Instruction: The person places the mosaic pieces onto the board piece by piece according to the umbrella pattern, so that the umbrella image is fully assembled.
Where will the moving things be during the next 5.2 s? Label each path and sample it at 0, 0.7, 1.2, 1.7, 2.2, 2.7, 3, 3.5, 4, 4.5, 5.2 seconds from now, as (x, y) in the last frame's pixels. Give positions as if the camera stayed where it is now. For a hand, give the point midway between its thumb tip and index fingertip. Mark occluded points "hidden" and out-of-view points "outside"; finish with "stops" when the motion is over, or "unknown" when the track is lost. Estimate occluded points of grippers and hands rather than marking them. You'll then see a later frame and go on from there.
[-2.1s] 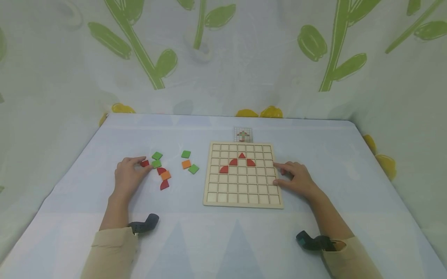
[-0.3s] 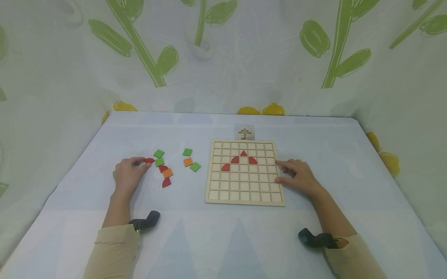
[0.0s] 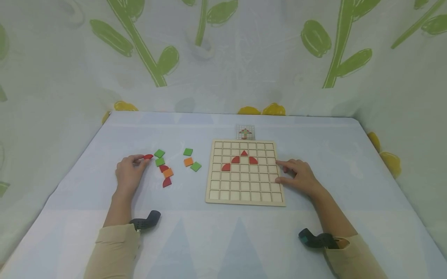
red quarter-circle mosaic piece: (148, 157) (157, 154) (177, 154) (190, 153) (203, 152) (218, 153) (227, 154) (241, 156) (254, 159) (266, 167) (263, 168)
left hand: (143, 159) (153, 155) (172, 155) (187, 154) (200, 153) (216, 154) (224, 155) (238, 157) (253, 160) (263, 167) (262, 168)

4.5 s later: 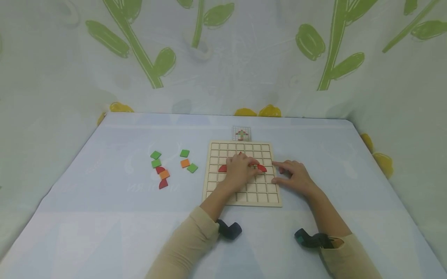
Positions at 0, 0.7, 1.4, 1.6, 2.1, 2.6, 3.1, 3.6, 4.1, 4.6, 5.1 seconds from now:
left hand: (260, 168) (258, 169) (253, 170) (249, 170) (236, 170) (221, 171) (205, 173) (188, 178) (171, 184) (162, 184) (163, 184)

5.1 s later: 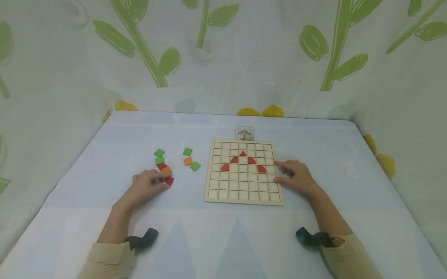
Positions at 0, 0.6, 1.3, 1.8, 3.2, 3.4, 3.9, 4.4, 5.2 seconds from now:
red quarter-circle mosaic piece: (170, 181) (174, 182) (186, 183) (193, 181) (222, 184) (226, 185) (233, 192) stops
left hand: (167, 182) (172, 184) (186, 185) (192, 183) (222, 187) (227, 188) (234, 195) stops

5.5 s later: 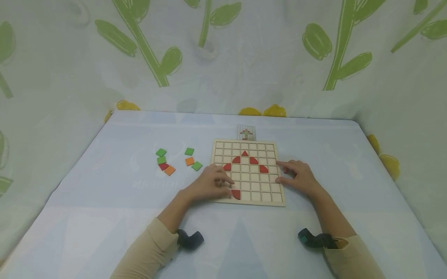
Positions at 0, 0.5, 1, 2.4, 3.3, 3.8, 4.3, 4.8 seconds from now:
red quarter-circle mosaic piece: (163, 166) (163, 166) (163, 166) (164, 167) (167, 166) (167, 165) (166, 164) (175, 162)
left hand: (231, 191) (221, 184) (206, 176) (165, 169) (164, 168) (163, 168) (161, 167) (171, 165)

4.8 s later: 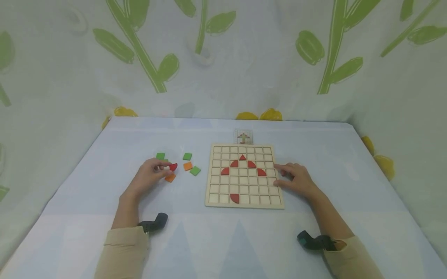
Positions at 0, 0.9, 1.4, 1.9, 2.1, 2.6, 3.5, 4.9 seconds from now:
red quarter-circle mosaic piece: (173, 167) (190, 167) (198, 169) (208, 173) (212, 174) (226, 184) (241, 195) (244, 198)
left hand: (169, 170) (187, 170) (195, 172) (204, 175) (210, 177) (223, 186) (239, 198) (240, 198)

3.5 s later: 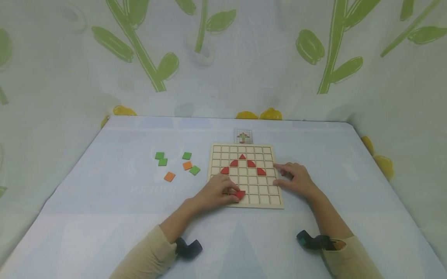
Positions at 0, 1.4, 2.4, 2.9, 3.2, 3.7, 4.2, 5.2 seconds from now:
orange square mosaic piece: (187, 166) (187, 166) (187, 166) (187, 166) (187, 166) (187, 165) (187, 164) (217, 164)
left hand: (238, 197) (239, 198) (215, 174) (200, 167) (189, 163) (183, 166) (182, 165) (213, 166)

